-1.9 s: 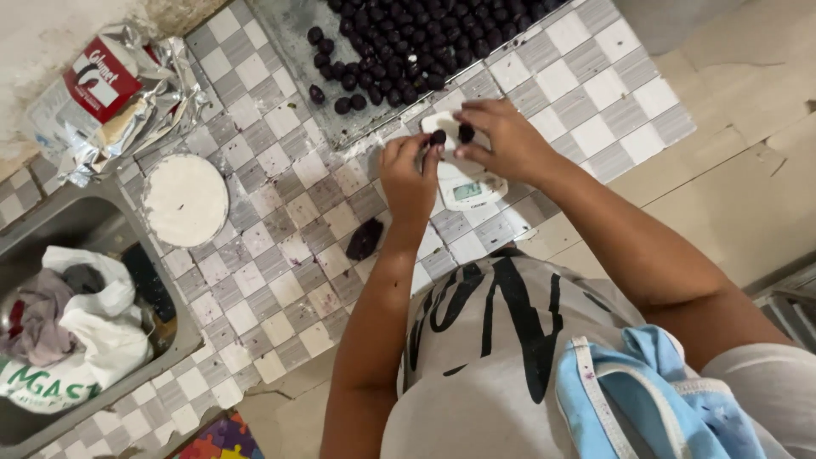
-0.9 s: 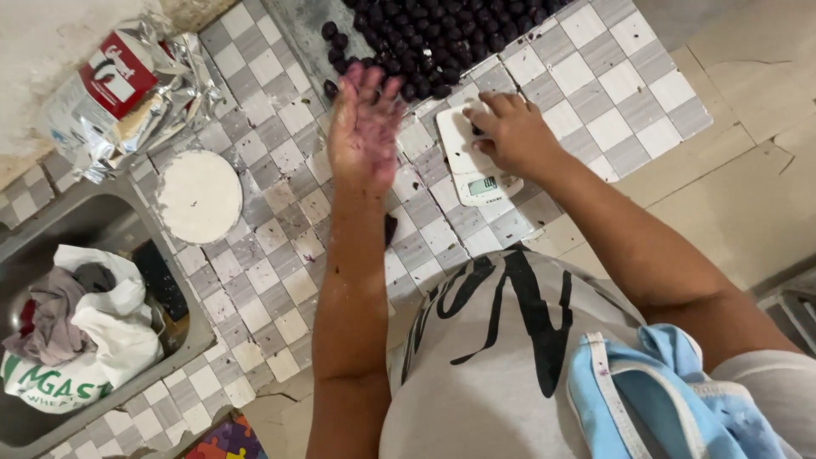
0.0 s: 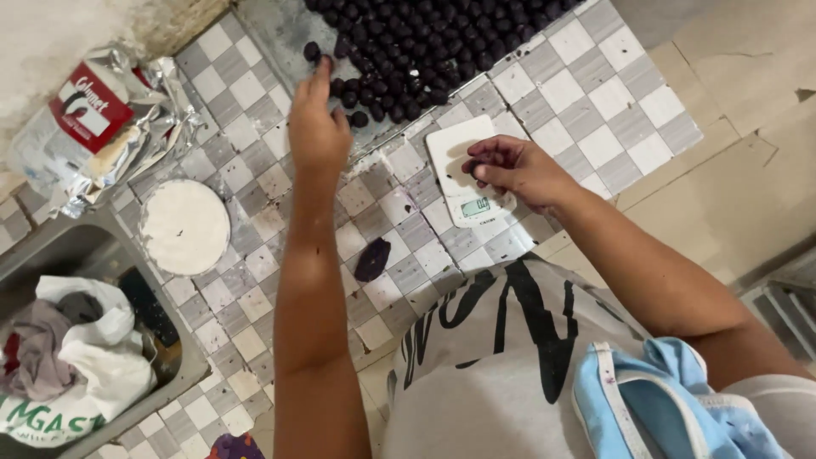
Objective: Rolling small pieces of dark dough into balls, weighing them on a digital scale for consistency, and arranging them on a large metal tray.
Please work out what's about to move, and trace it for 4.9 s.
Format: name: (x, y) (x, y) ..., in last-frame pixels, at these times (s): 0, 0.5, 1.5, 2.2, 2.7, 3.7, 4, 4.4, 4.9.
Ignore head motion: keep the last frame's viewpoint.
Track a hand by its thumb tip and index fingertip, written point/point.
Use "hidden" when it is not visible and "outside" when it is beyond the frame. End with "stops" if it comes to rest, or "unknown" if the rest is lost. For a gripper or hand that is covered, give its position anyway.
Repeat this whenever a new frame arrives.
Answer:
large lump of dark purple dough: (372, 259) (371, 262) (369, 271) (369, 271) (379, 257) (391, 288) (374, 280) (393, 283) hidden
small dark dough piece: (474, 164) (484, 154) (503, 133) (446, 179) (457, 206) (457, 206) (457, 206) (457, 206) hidden
left hand: (347, 115)/(337, 75) (388, 274)/(365, 248) (448, 212)/(440, 189) (428, 193)/(425, 193) (397, 273)/(374, 249) (402, 289)/(378, 265) (386, 286)/(360, 262) (387, 272)/(391, 258) (390, 252)/(364, 214)
right hand: (474, 178)/(468, 158) (411, 221)/(406, 217) (499, 131)/(491, 118) (452, 169)/(445, 157) (492, 203)/(482, 174) (439, 263)/(431, 257) (473, 174)/(464, 169) (432, 244)/(425, 242) (431, 256)/(400, 231)

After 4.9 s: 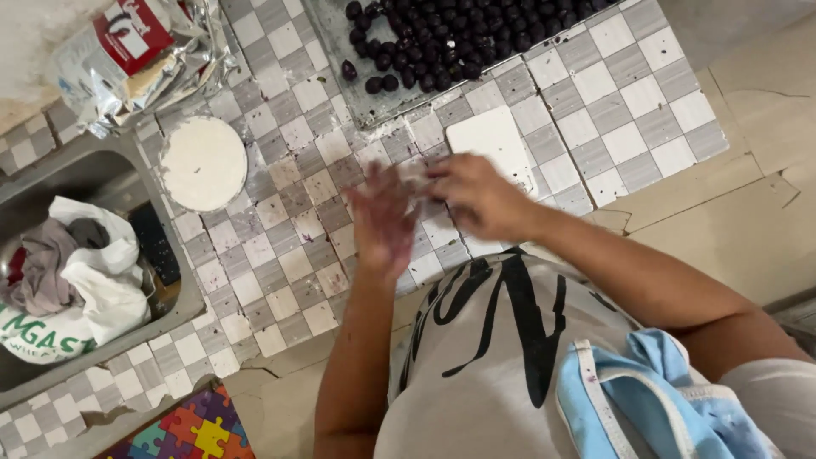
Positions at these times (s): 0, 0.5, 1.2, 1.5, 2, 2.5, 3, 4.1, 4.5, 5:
large lump of dark purple dough: hidden hidden (392, 237) (374, 229) (381, 232) (387, 223) (375, 230) stops
small dark dough piece: hidden hidden hidden (468, 137) (489, 145) (483, 151) hidden (495, 150) (512, 153) (487, 142)
left hand: (404, 203)/(384, 166) (318, 169)/(379, 110) (400, 241)/(386, 227) (378, 234)/(365, 221) (389, 237)/(385, 234) (408, 221)/(395, 206) (448, 187)/(449, 188) (455, 187)/(438, 179) (512, 149)/(505, 149) (435, 149)/(436, 148)
right hand: (444, 214)/(418, 183) (380, 161)/(383, 128) (391, 237)/(386, 221) (475, 157)/(453, 140) (413, 247)/(402, 231) (482, 171)/(480, 143) (446, 199)/(445, 182) (497, 166)/(490, 146) (507, 169)/(505, 148) (527, 142)/(526, 122)

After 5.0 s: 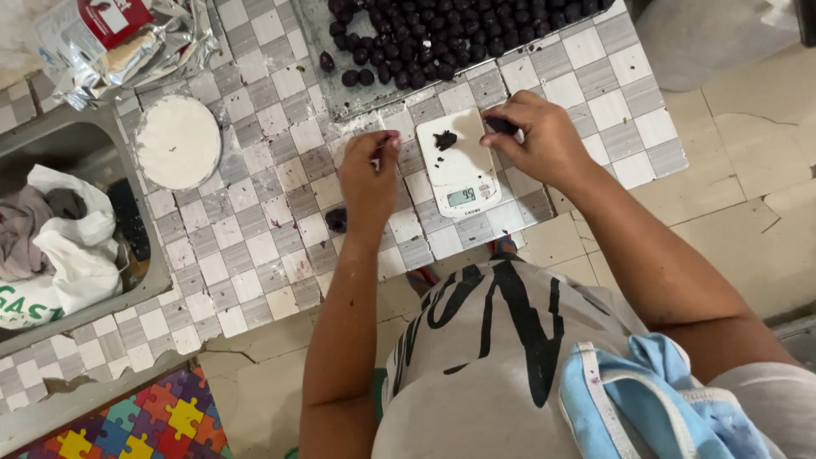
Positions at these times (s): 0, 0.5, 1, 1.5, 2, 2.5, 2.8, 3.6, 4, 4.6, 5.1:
large lump of dark purple dough: (337, 219) (337, 219) (337, 219) (337, 219) (337, 219) (337, 219) (337, 219) (337, 219) (344, 219) (354, 219) (332, 210)
small dark dough piece: (445, 139) (428, 141) (430, 144) (432, 148) (434, 151) hidden hidden hidden hidden hidden hidden
small dark dough piece: (501, 125) (456, 199) (456, 199) (460, 197) (462, 151) hidden hidden hidden hidden hidden hidden
left hand: (394, 142)/(396, 141) (341, 210)/(333, 184) (318, 184)/(386, 135) (440, 173)/(451, 153) (448, 159)/(434, 145) (396, 125)/(418, 66) (347, 118)/(411, 85) (427, 165)/(425, 158) (354, 202)/(357, 207) (359, 227)/(349, 219) (395, 203)/(385, 196)
right hand: (483, 142)/(482, 123) (427, 152)/(425, 141) (329, 214)/(364, 157) (468, 206)/(462, 190) (474, 133)/(469, 112) (384, 135)/(409, 72) (368, 189)/(355, 106) (421, 176)/(426, 167) (451, 139)/(447, 120) (485, 134)/(488, 112) (442, 172)/(433, 162)

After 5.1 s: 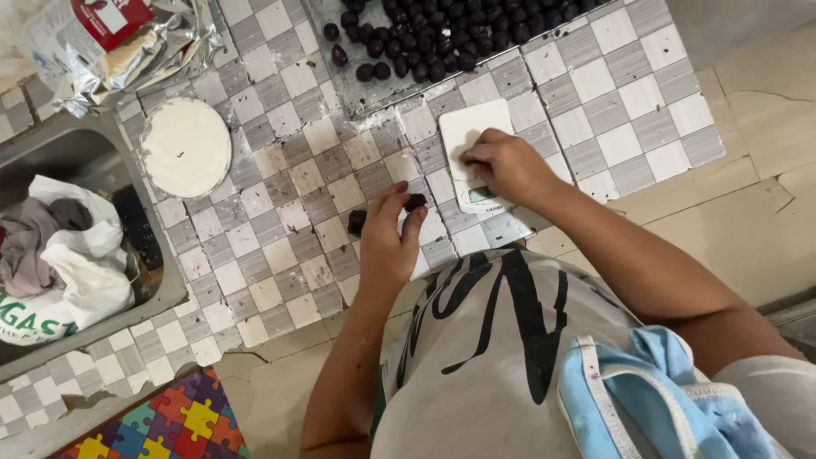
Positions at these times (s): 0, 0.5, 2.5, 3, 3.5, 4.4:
small dark dough piece: (474, 161) (464, 153) hidden (460, 146) hidden hidden
left hand: (425, 208)/(413, 201) (423, 202)/(412, 199) (430, 82)/(506, 57) (322, 112)/(405, 79) (354, 123)/(390, 88) (370, 237)/(348, 180)
right hand: (470, 172)/(460, 161) (460, 171)/(450, 158) (450, 245)/(386, 197) (441, 46)/outside (414, 228)/(386, 194) unknown

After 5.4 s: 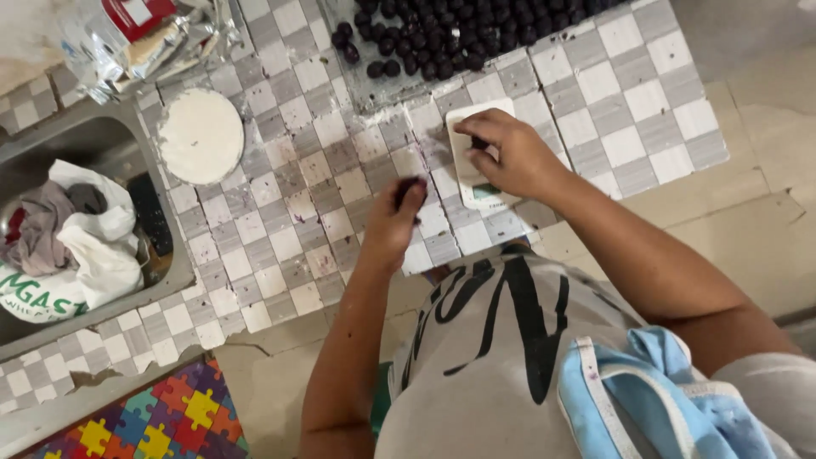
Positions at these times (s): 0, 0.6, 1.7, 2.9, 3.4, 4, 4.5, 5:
large lump of dark purple dough: (407, 193) (402, 181) (384, 204) (390, 184) stops
small dark dough piece: (479, 142) (479, 140) (484, 135) (483, 137) (485, 142) (436, 174) (396, 201) (389, 195)
left hand: (420, 186)/(419, 183) (414, 180)/(403, 170) (395, 198)/(384, 189) (387, 197)/(377, 178) (388, 196)/(368, 192) (345, 172)/(390, 133) (367, 214)/(330, 208) (382, 220)/(377, 230)
right hand: (470, 158)/(455, 135) (483, 101)/(482, 96) (479, 151)/(479, 116) (480, 148)/(479, 138) (507, 120)/(510, 97) (389, 244)/(349, 208) (392, 174)/(378, 187) (387, 182)/(375, 183)

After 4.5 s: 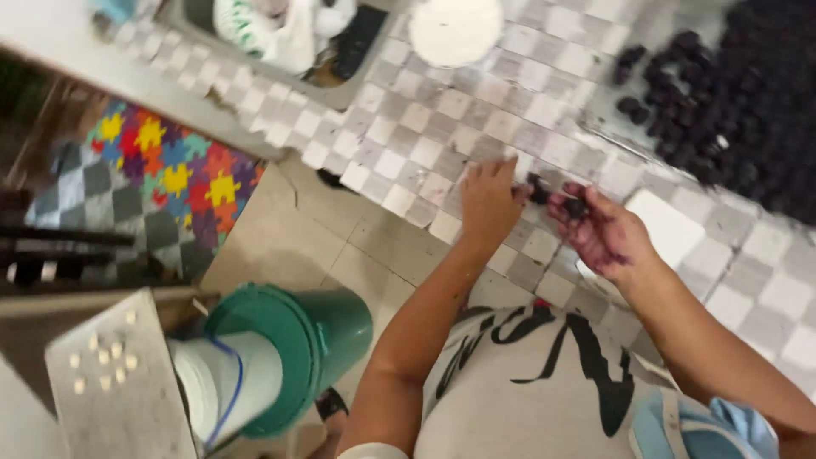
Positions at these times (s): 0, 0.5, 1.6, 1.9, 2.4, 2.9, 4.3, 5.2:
large lump of dark purple dough: (537, 190) (537, 190) (537, 190) (537, 190) (537, 190) (537, 190) (537, 190) (605, 225)
small dark dough piece: (575, 207) (572, 198) hidden hidden (723, 232) (691, 217) hidden hidden
left hand: (539, 191)/(524, 158) (532, 206)/(519, 208) (490, 203)/(498, 161) (501, 197)/(511, 169) (531, 196)/(541, 185) (566, 215)/(567, 176) (576, 221)/(621, 152) (606, 222)/(611, 209)
right hand: (596, 187)/(572, 184) (582, 188)/(570, 179) (497, 201)/(493, 207) (576, 181)/(572, 166) (695, 221)/(703, 213) (800, 224)/outside unknown

